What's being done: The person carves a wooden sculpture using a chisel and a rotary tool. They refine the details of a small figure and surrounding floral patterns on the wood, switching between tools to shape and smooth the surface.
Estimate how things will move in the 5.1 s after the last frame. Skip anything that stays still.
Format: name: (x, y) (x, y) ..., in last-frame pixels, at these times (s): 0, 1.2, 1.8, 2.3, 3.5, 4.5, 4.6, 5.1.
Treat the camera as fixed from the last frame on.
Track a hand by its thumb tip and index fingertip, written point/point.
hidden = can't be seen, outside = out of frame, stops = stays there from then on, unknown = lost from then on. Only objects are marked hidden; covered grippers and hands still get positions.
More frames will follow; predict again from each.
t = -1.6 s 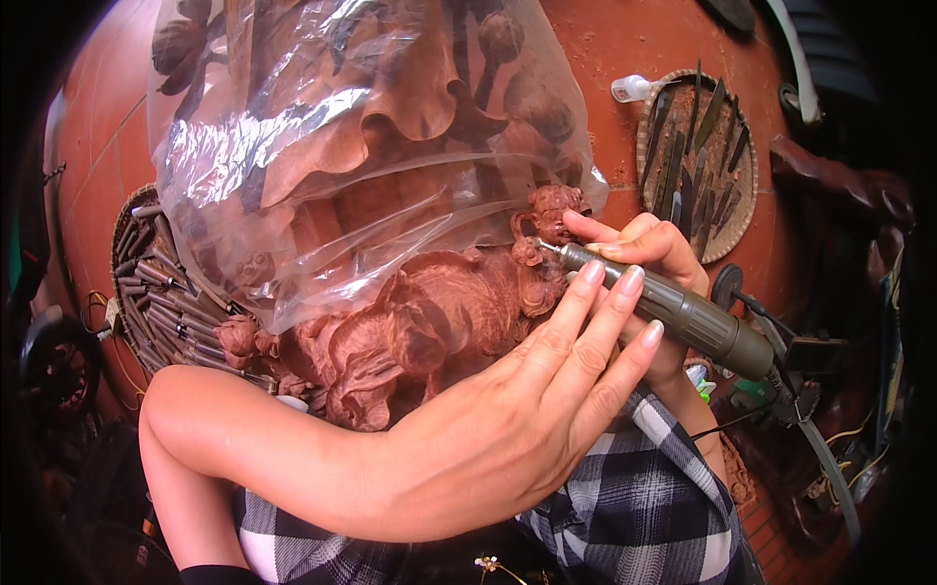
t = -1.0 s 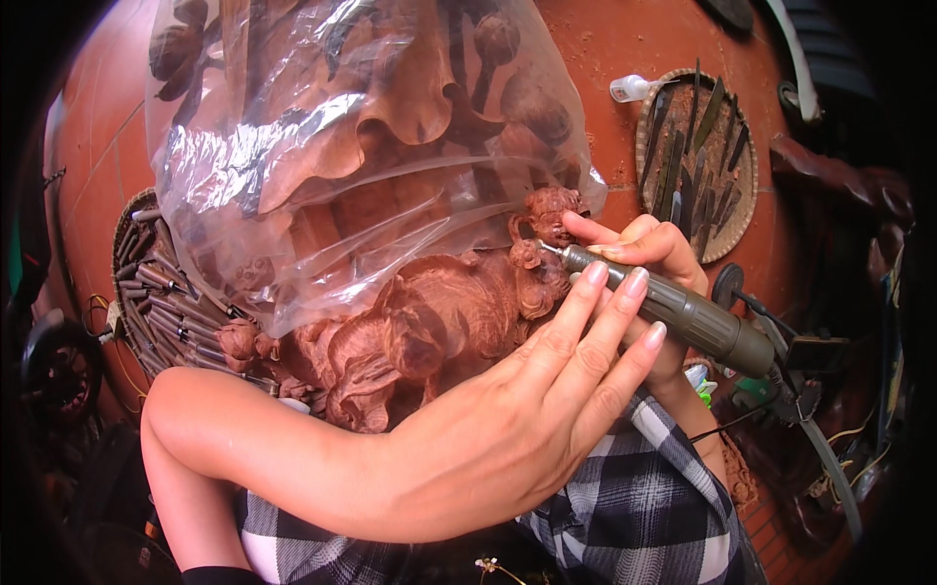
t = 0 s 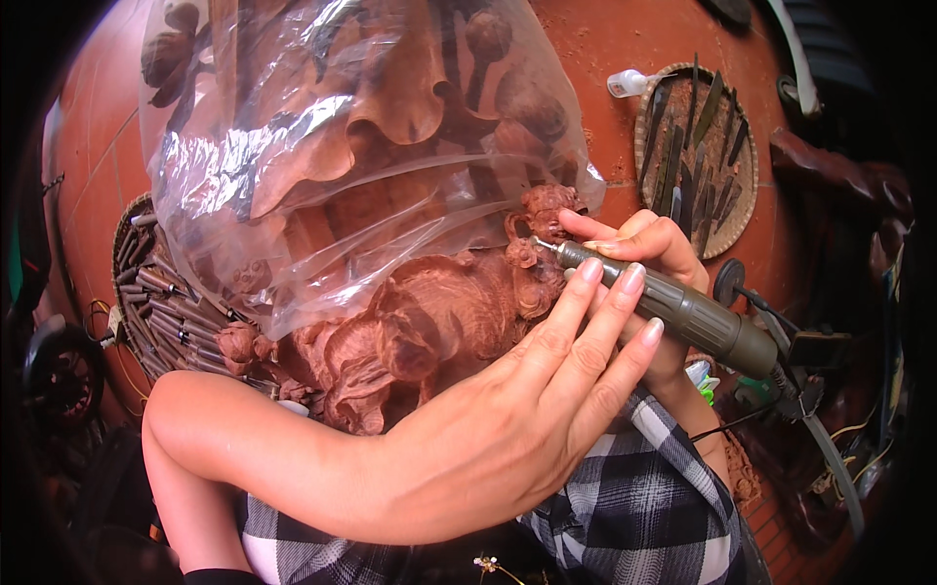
left hand: (557, 433)/(639, 325) (556, 432)/(640, 328) (560, 453)/(644, 335) (565, 455)/(647, 342) (565, 449)/(652, 326) (555, 451)/(636, 343) (557, 449)/(638, 341) (562, 455)/(644, 344)
right hand: (593, 283)/(608, 260) (596, 279)/(612, 263) (585, 286)/(610, 266) (585, 302)/(604, 270) (588, 291)/(610, 261) (573, 300)/(601, 278) (576, 299)/(604, 276) (578, 301)/(609, 277)

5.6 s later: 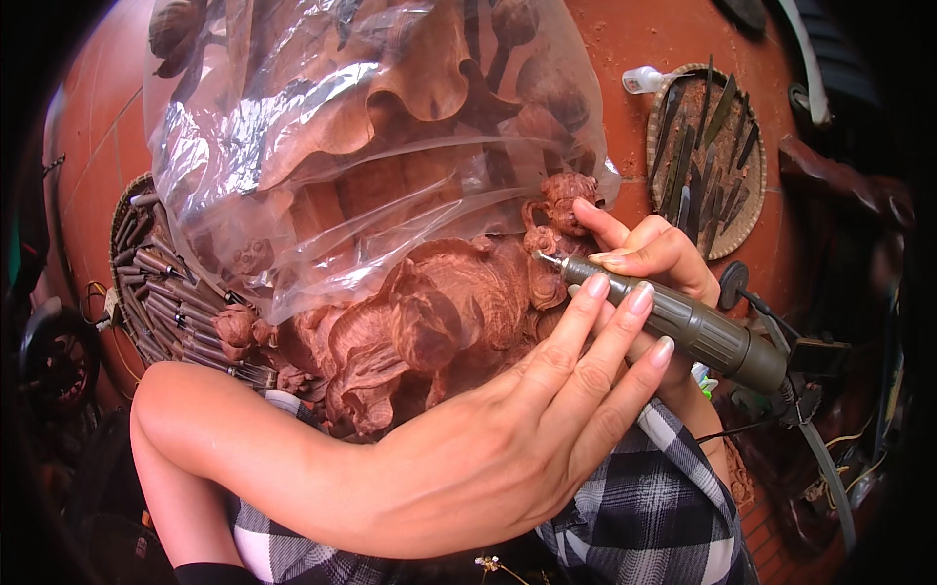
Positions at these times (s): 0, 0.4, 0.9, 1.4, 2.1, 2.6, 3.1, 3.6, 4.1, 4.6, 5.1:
olive-green rotary carving tool: (675, 319) (674, 318) (680, 319) (675, 317) (691, 308) (689, 306) (690, 306) (690, 307) (678, 315) stops
left hand: (563, 456)/(649, 346) (561, 451)/(646, 342) (568, 459)/(652, 346) (562, 455)/(647, 344) (580, 448)/(668, 333) (576, 451)/(663, 329) (575, 449)/(662, 328) (576, 451)/(666, 327) (563, 455)/(648, 339) stops
right hand: (584, 302)/(609, 274) (585, 300)/(609, 272) (587, 299)/(619, 274) (585, 300)/(610, 271) (612, 291)/(626, 261) (612, 292)/(622, 260) (610, 297)/(627, 263) (613, 295)/(624, 259) (591, 304)/(614, 279) (596, 301)/(621, 276) (592, 305)/(613, 272)

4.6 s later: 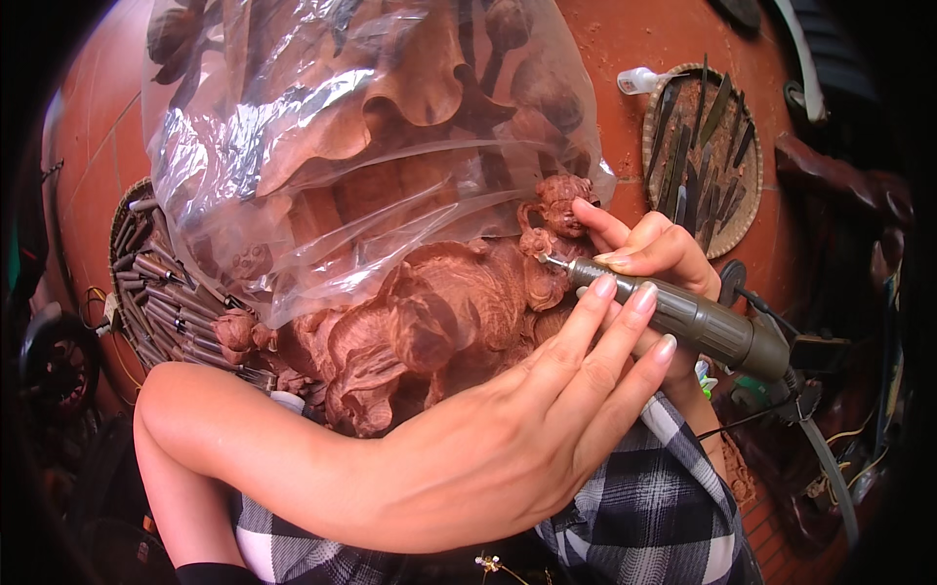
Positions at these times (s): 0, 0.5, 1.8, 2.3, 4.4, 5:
olive-green rotary carving tool: (679, 314) (677, 316) (665, 324) (667, 323) (744, 338) (745, 372)
left hand: (568, 453)/(654, 339) (567, 454)/(648, 339) (581, 475)/(642, 347) (574, 476)/(640, 346) (442, 575)/(469, 529) (359, 462)/(360, 444)
right hand: (594, 301)/(618, 276) (590, 305)/(610, 272) (581, 284)/(609, 265) (577, 288)/(603, 268) (676, 320)/(699, 297) (689, 347)/(710, 337)

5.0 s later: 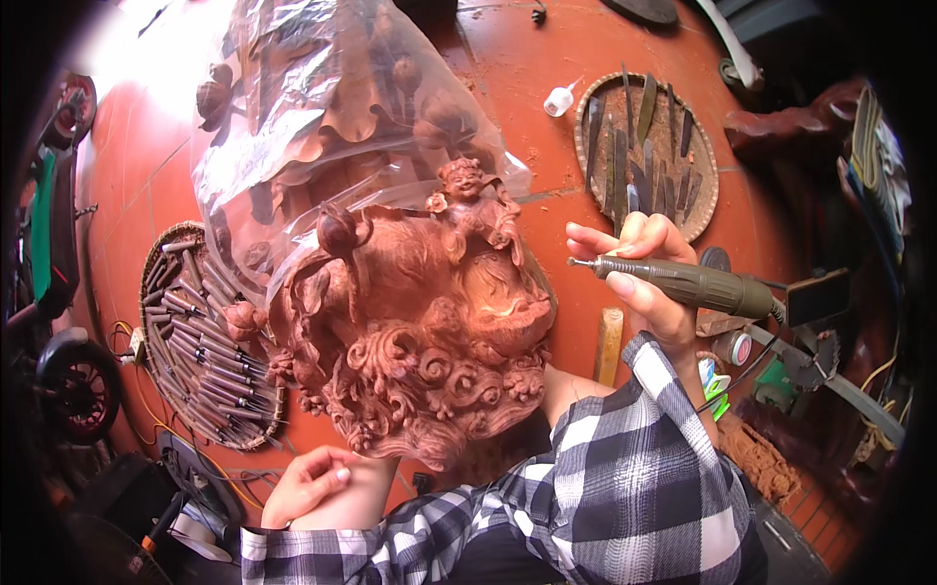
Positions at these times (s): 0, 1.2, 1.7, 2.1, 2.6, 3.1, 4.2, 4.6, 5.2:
olive-green rotary carving tool: (682, 284) (617, 294) (635, 261) (643, 241) (645, 253) (614, 269) (623, 258) (623, 251) (623, 250)
left hand: (347, 475)/(350, 461) (178, 481)/(174, 440) (177, 478)/(176, 442) (176, 481)/(176, 447) (174, 492)/(176, 477) (166, 481)/(170, 464) stops
right hand: (608, 275)/(626, 259) (538, 311)/(554, 284) (571, 279)/(586, 254) (571, 260)/(588, 234) (563, 260)/(584, 235) (528, 273)/(555, 246) (525, 255)/(562, 241) (535, 255)/(558, 237) (535, 260)/(557, 238)

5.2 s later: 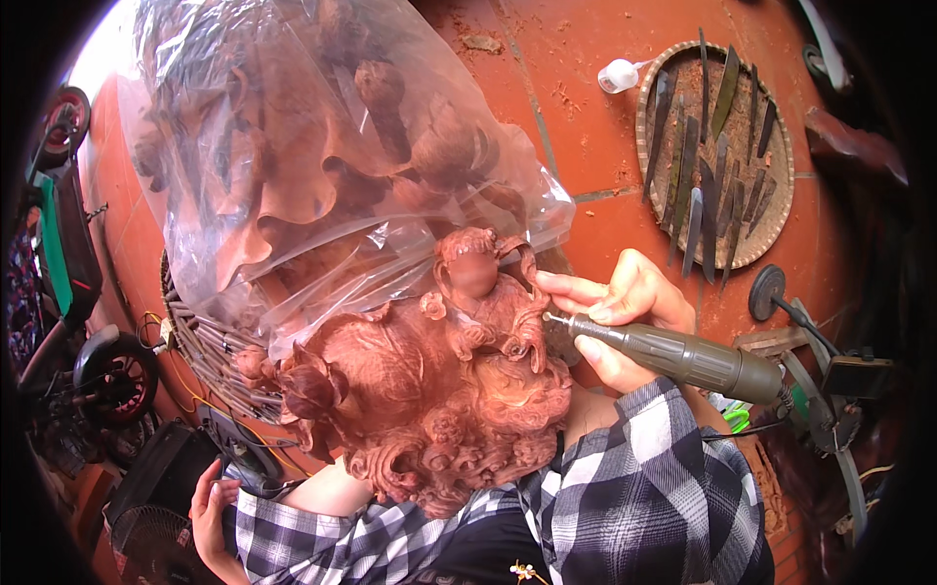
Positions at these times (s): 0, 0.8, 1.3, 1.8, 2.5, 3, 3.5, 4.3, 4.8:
olive-green rotary carving tool: (674, 354) (671, 355) (668, 353) (666, 354) (670, 362) (671, 360) (664, 361) (669, 362) (657, 373)
right hand: (568, 342)/(600, 318) (568, 341)/(598, 319) (566, 341)/(597, 320) (562, 327)/(593, 322) (565, 345)/(599, 324) (568, 339)/(604, 319) (563, 338)/(594, 324) (570, 334)/(605, 322) (558, 351)/(589, 336)

